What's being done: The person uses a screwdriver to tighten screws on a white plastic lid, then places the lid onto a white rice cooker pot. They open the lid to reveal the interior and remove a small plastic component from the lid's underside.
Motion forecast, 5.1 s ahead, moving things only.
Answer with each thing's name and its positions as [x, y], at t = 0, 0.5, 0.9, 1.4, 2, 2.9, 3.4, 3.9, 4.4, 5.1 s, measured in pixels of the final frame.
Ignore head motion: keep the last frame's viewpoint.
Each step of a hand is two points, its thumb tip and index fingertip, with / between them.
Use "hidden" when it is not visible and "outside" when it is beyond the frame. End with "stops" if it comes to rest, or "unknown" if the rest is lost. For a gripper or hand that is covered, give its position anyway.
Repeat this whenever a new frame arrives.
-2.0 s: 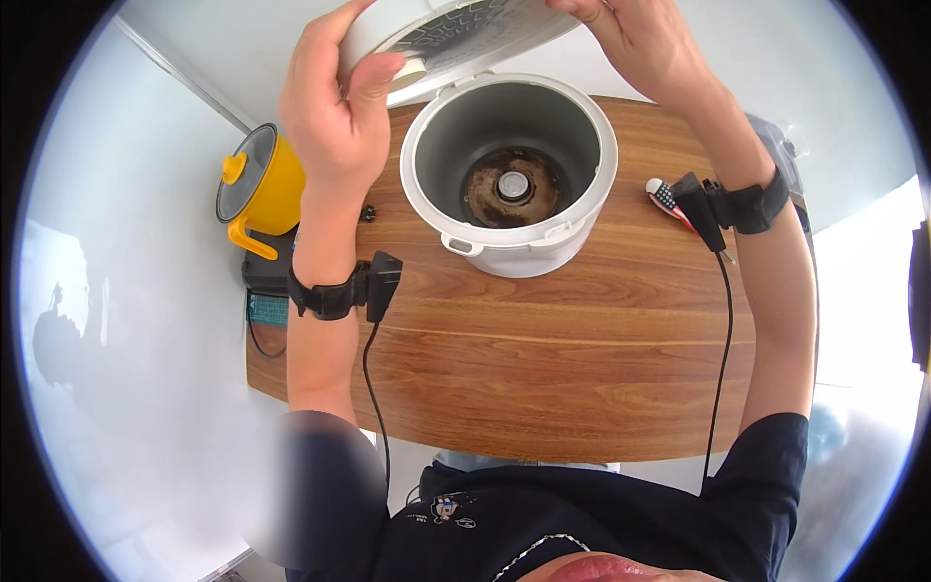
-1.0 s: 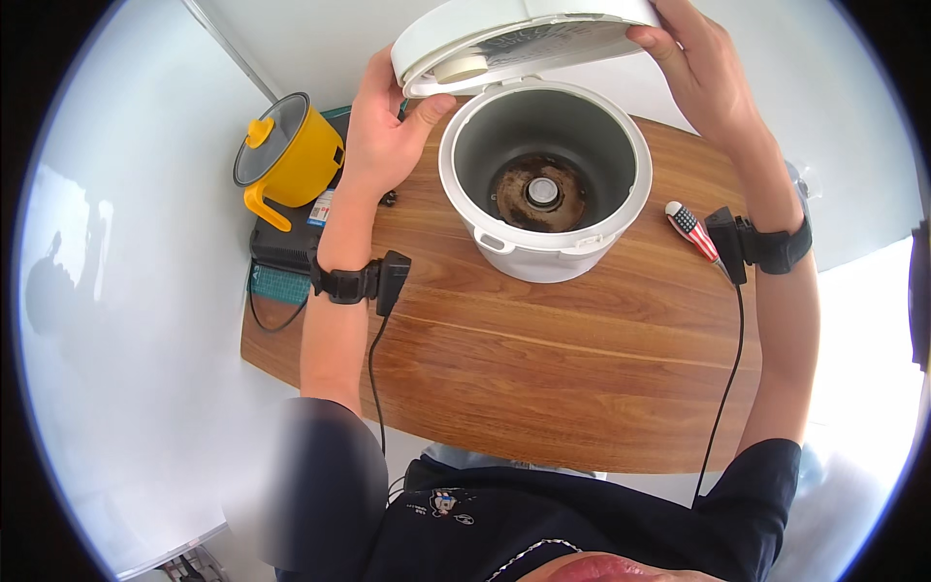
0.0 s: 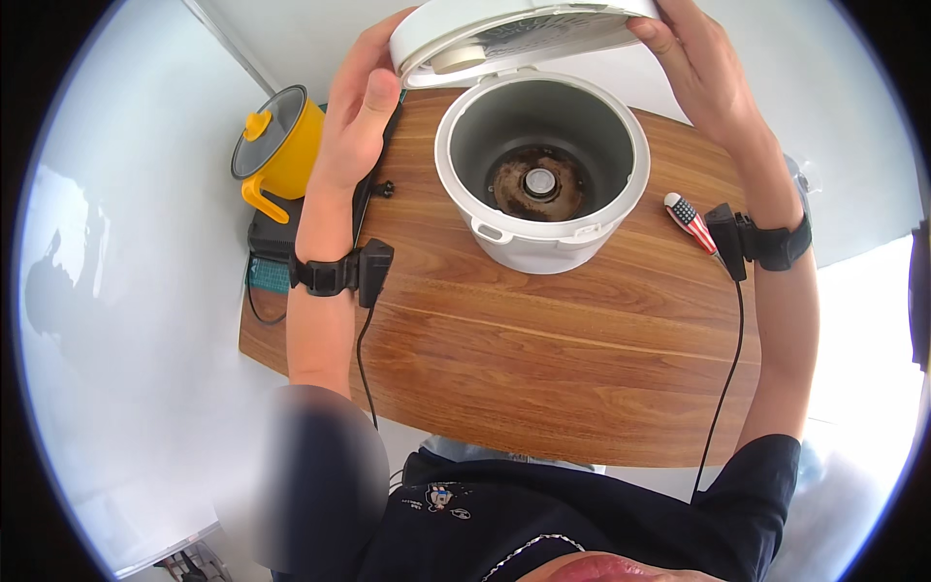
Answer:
white plastic outer lid: [516, 15] [518, 14] [513, 13] [515, 20] [515, 23] [505, 14] [501, 12] [510, 13] [497, 12] outside
metal inner lid with white rim: [527, 38] [526, 44] [521, 41] [522, 41] [524, 46] [523, 31] [519, 29] [519, 35] [515, 24] outside
cream plastic steam valve: [457, 58] [457, 62] [454, 60] [453, 59] [454, 63] [450, 55] [451, 53] [452, 55] [448, 51] [429, 4]
left hand: [375, 74]/[409, 18] [379, 58]/[419, 14] [435, 59]/[414, 9] [420, 72]/[404, 27] [410, 82]/[398, 33] [406, 71]/[395, 24] [410, 67]/[409, 23] [410, 71]/[406, 27] [409, 62]/[401, 29] outside
right hand: [632, 15]/outside [633, 18]/outside [638, 9]/outside [637, 12]/outside [641, 21]/outside [619, 2]/outside [616, 2]/outside [617, 17]/outside [596, 13]/outside [597, 10]/outside

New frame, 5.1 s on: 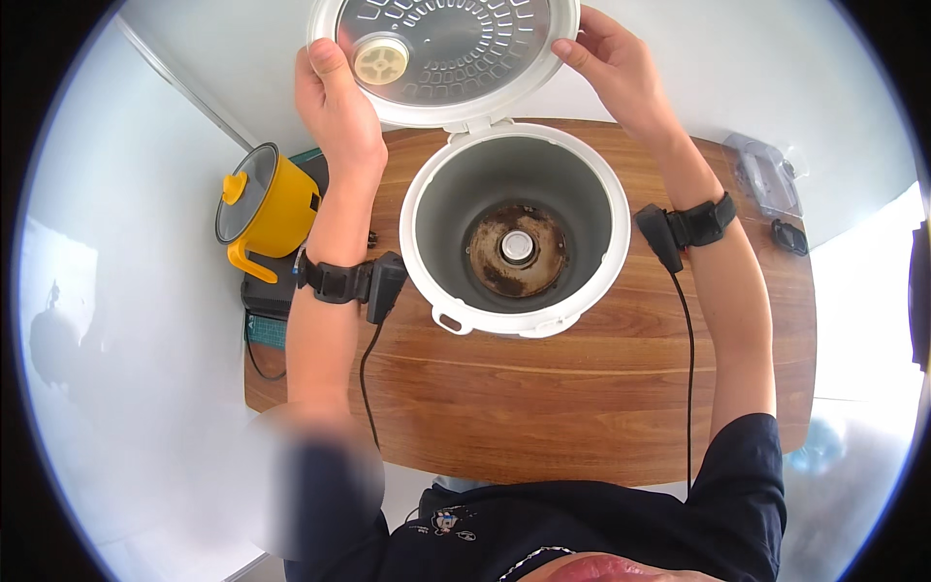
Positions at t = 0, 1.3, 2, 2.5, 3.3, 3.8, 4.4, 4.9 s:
white plastic outer lid: [444, 36] [472, 37] [472, 37] [473, 47] [439, 56] [432, 61] [419, 38] [433, 12]
metal inner lid with white rim: [445, 36] [470, 37] [470, 37] [471, 48] [447, 58] [441, 63] [436, 63] [461, 69]
cream plastic steam valve: [380, 61] [403, 54] [404, 64] [409, 78] [402, 84] [399, 88] [388, 101] [405, 109]
white rice cooker pot: [515, 230] [518, 245] [518, 252] [518, 263] [499, 261] [492, 261] [480, 257] [486, 254]
left hand: [311, 43]/[355, 44] [325, 36]/[369, 38] [317, 48]/[365, 45] [318, 69]/[360, 52] [359, 62]/[370, 49] [356, 62]/[370, 45] [326, 103]/[369, 41] [305, 80]/[384, 43]
right hand: [556, 40]/[545, 12] [539, 75]/[564, 26] [522, 48]/outside [530, 61]/outside [477, 44]/outside [472, 46]/outside [504, 64]/outside [557, 53]/outside

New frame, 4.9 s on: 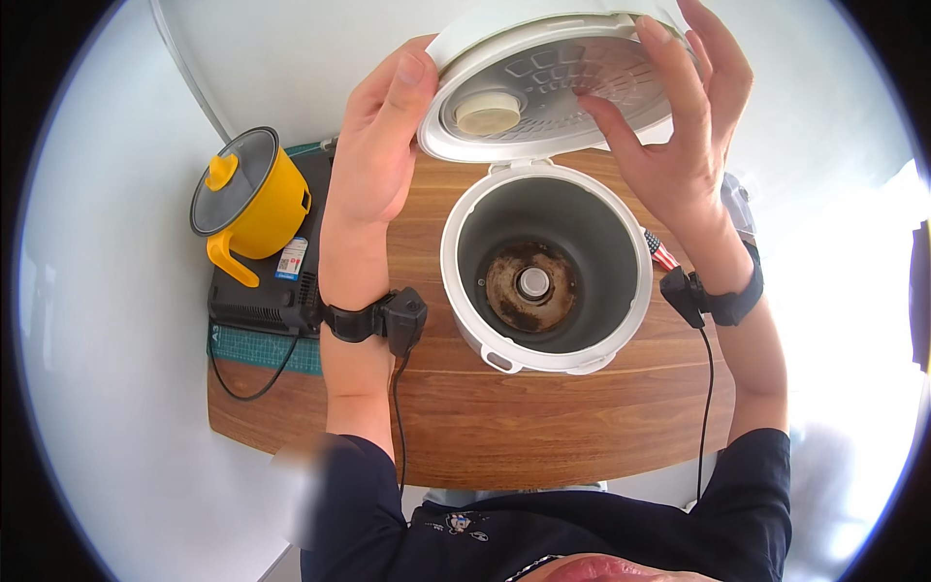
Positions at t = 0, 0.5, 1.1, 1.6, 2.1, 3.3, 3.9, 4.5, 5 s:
white plastic outer lid: [545, 29] [554, 32] [582, 72] [580, 75] [581, 87] [580, 110] [579, 117] [579, 120] [594, 111]
metal inner lid with white rim: [553, 90] [560, 101] [577, 171] [567, 207] [562, 241] [541, 259] stops
cream plastic steam valve: [487, 113] [487, 124] [505, 154] [504, 184] [505, 219] [505, 253] [502, 252] [535, 197] [527, 141]
left hand: [404, 50]/[468, 40] [420, 60]/[475, 44] [451, 76]/[500, 53] [457, 92]/[501, 55] [436, 104]/[477, 52] [435, 87]/[484, 47] [442, 86]/[492, 44] stops
right hand: [614, 92]/[645, 29] [595, 96]/[662, 45] [649, 177]/[670, 194] [638, 258]/[662, 276] [625, 312]/[640, 327] [523, 276]/[503, 226] [519, 276]/[495, 213] [558, 209]/[528, 156] [555, 117]/[520, 127]

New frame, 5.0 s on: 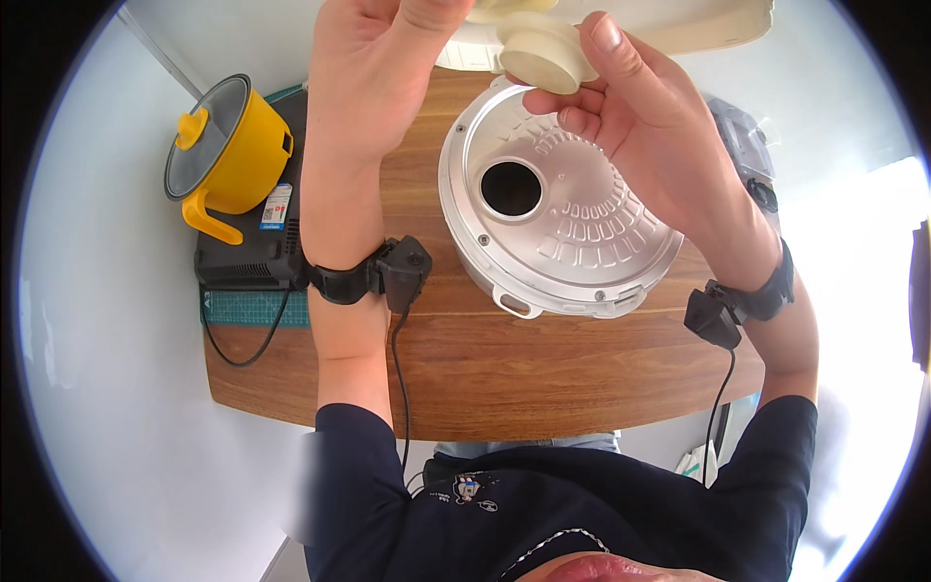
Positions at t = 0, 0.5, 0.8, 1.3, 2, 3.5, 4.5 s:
white plastic outer lid: [633, 20] [644, 10] [643, 13] [657, 18] [645, 22] [649, 34] [640, 33]
cream plastic steam valve: [544, 55] [540, 33] [533, 35] [523, 25] [527, 28] [519, 30] [529, 34]
left hand: outside outside outside outside [564, 66]/outside [543, 40]/outside [518, 9]/outside
right hand: [581, 26]/[533, 43] [607, 8]/[537, 24] [577, 23]/[539, 29] outside/[513, 22] outside/[519, 17] [565, 16]/[521, 42] [572, 6]/[531, 30]

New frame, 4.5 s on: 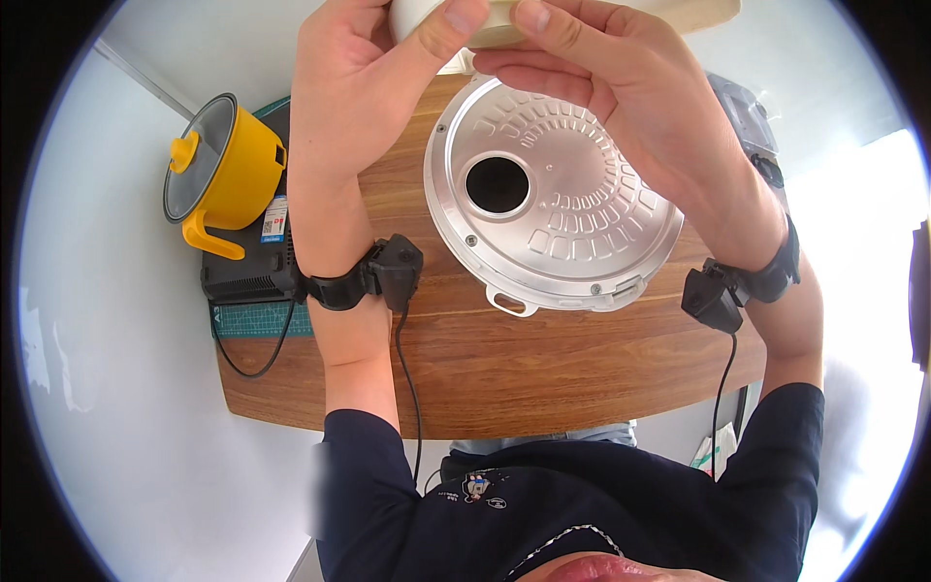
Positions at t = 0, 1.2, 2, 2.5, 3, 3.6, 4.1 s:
white plastic outer lid: [611, 7] [605, 10] [641, 12] [632, 9] [593, 11] [571, 18] [549, 17]
left hand: outside [460, 6]/outside outside outside outside outside outside
right hand: outside/[499, 19] outside/[533, 15] [526, 31]/[532, 11] [536, 24]/[544, 36] [531, 52]/[544, 40] [527, 35]/[541, 17] [521, 30]/[530, 2]

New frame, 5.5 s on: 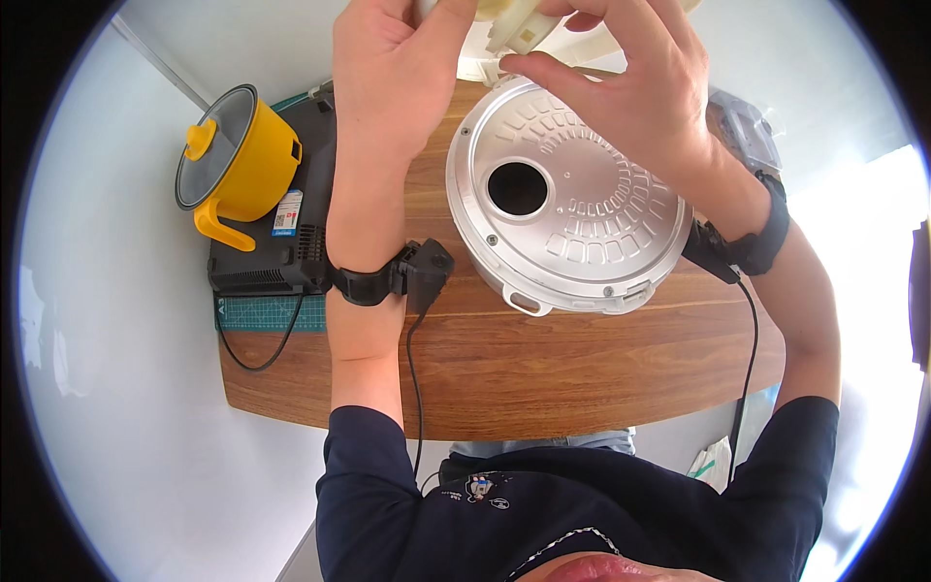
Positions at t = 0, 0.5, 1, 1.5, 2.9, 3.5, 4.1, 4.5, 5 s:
white plastic outer lid: [575, 36] [577, 35] [588, 35] [586, 41] [526, 21] [496, 21] outside [407, 180] [586, 348]
metal inner lid with white rim: [569, 192] [569, 192] [569, 192] [569, 192] [569, 192] [569, 192] [577, 190] [613, 133] hidden
cream plastic steam valve: [522, 26] [527, 22] [536, 31] [518, 22] [501, 18] outside outside [284, 226] [537, 338]
white rice cooker pot: [563, 218] [563, 218] [563, 218] [563, 218] [563, 218] [563, 218] [576, 226] [612, 199] [592, 212]
left hand: outside outside [508, 24]/outside [525, 34]/outside [528, 26]/outside outside [223, 19]/outside [247, 259]/[258, 194] [531, 339]/[532, 308]
right hand: [528, 54]/[564, 5] [528, 47]/[555, 2] [532, 50]/[559, 7] [547, 39]/[573, 2] [568, 38]/[566, 17] outside [602, 328]/[560, 261] [598, 199]/[578, 143] [669, 227]/[686, 149]

